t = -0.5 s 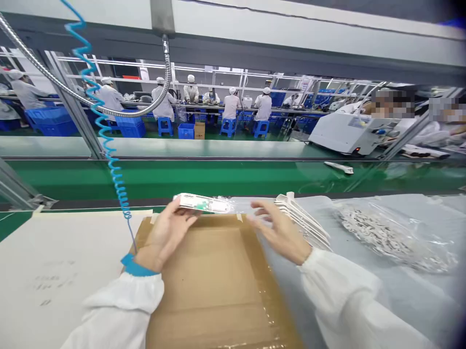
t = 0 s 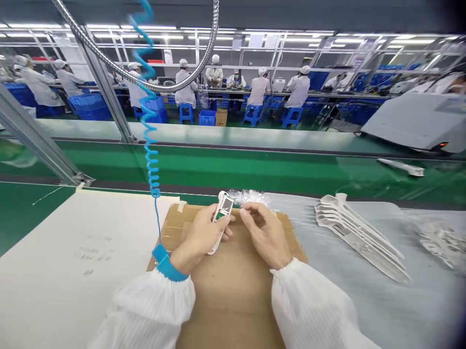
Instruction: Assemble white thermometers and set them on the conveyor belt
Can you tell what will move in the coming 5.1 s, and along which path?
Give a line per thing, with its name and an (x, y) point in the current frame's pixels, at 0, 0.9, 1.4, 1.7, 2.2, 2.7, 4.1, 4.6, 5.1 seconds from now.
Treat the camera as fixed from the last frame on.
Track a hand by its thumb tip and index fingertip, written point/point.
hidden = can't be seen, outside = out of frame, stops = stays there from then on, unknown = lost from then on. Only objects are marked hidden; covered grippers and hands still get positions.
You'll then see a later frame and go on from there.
white thermometer body: (221, 218) (203, 205) (213, 202) (222, 204) (218, 206) (230, 201) (249, 217) (239, 216) (216, 198)
white thermometer front cover: hidden hidden hidden (345, 222) (234, 207) (242, 206) (259, 215) (244, 213) (220, 197)
left hand: (235, 218)/(234, 215) (211, 202)/(212, 208) (220, 205)/(220, 206) (229, 206)/(229, 209) (238, 210)/(231, 218) (229, 207)/(231, 200) (254, 231)/(246, 208) (228, 203)/(237, 230) (217, 202)/(213, 198)
right hand: (240, 211)/(239, 209) (261, 198)/(261, 200) (336, 219)/(334, 220) (341, 228)/(346, 231) (243, 206)/(239, 192) (251, 207)/(243, 198) (266, 202)/(257, 206) (262, 203)/(249, 199) (256, 203)/(248, 198)

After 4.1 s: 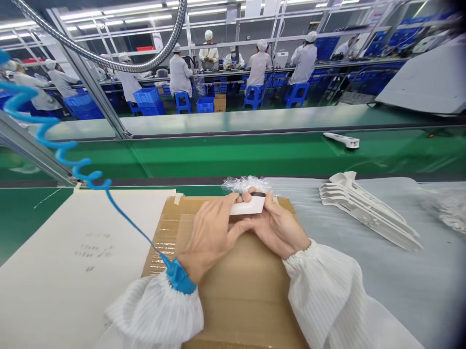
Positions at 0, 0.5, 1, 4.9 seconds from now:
white thermometer body: (244, 206) (230, 205) (211, 188) (70, 164)
white thermometer front cover: (245, 205) (230, 203) (211, 187) (70, 163)
left hand: (251, 220)/(243, 197) (223, 192)/(234, 220) (211, 192)/(209, 188) (202, 204)/(206, 205)
right hand: (262, 189)/(253, 194) (258, 190)/(245, 187) (252, 191)/(246, 185) unknown

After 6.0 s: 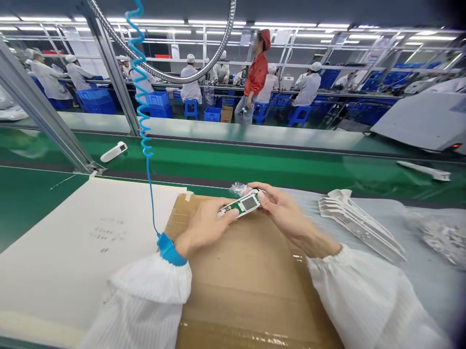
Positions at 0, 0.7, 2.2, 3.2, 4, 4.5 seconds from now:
white thermometer body: (240, 206) (209, 185) (221, 188) (225, 192) (235, 195) (232, 197)
white thermometer front cover: hidden hidden hidden (243, 191) (229, 190) (228, 193)
left hand: (235, 210)/(239, 208) (209, 191)/(210, 194) (227, 191)/(226, 195) (242, 203)/(233, 197) (242, 207)/(240, 193) unknown
right hand: (257, 190)/(248, 186) (249, 204)/(249, 212) (275, 222)/(269, 216) (243, 192)/(246, 184) unknown

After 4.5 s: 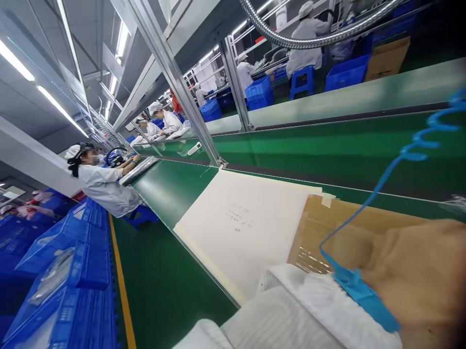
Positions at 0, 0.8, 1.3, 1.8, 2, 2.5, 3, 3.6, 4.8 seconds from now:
white thermometer body: outside (418, 237) outside (364, 190) (309, 161) (230, 148) stops
white thermometer front cover: outside (418, 235) outside (364, 190) (309, 161) (230, 148) stops

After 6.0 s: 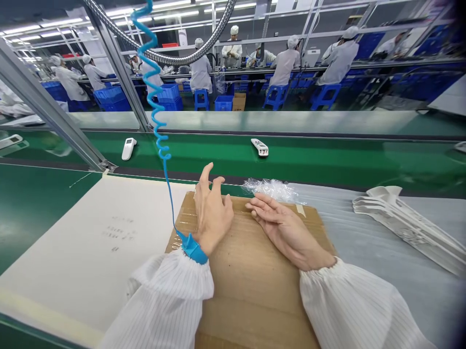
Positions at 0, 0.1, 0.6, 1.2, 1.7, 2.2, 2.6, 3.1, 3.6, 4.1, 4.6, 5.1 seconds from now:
white thermometer body: (260, 147) (260, 147) (260, 147) (244, 164) (263, 196) (228, 180) (229, 179) (246, 181) (249, 182) (245, 187) (238, 191) (254, 196)
white thermometer front cover: hidden hidden hidden hidden hidden hidden hidden (391, 218) (391, 216) (315, 196) (261, 197) (258, 198)
left hand: (225, 196)/(227, 184) (226, 196)/(227, 183) (227, 200)/(228, 192) (223, 188)/(219, 174) (246, 203)/(247, 208) (218, 184)/(223, 190) (230, 188)/(226, 186) (246, 199)/(242, 189) (247, 200)/(244, 190) (251, 195)/(244, 193) (241, 188)/(241, 198) (259, 204)/(259, 194)
right hand: (255, 207)/(257, 195) (255, 205)/(256, 195) (256, 157)/(258, 153) (241, 156)/(243, 152) (264, 196)/(262, 197) (286, 192)/(284, 196) (398, 220)/(405, 231) (401, 227)/(400, 232) (405, 233)/(406, 236) (303, 196)/(306, 188) (274, 194)/(268, 183) (266, 198)/(259, 190)

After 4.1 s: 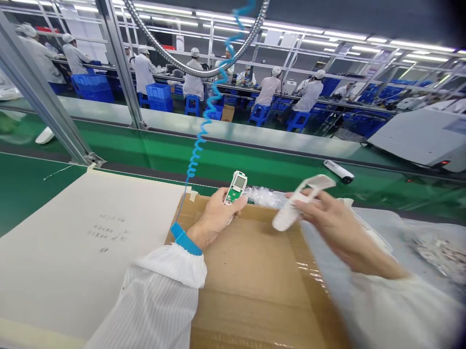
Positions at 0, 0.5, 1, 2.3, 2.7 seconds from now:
white thermometer body: (234, 192) (228, 195) (243, 201) (231, 208) (234, 208)
white thermometer front cover: (300, 202) (257, 201) (254, 202) (244, 205) (249, 205)
left hand: (249, 198)/(241, 197) (239, 192)/(237, 202) (255, 207)/(254, 198) (262, 210)/(262, 198) (264, 211)/(262, 196)
right hand: (291, 202)/(292, 196) (269, 198)/(262, 189) (263, 201)/(254, 195) (269, 199)/(250, 200) (272, 196)/(253, 195)

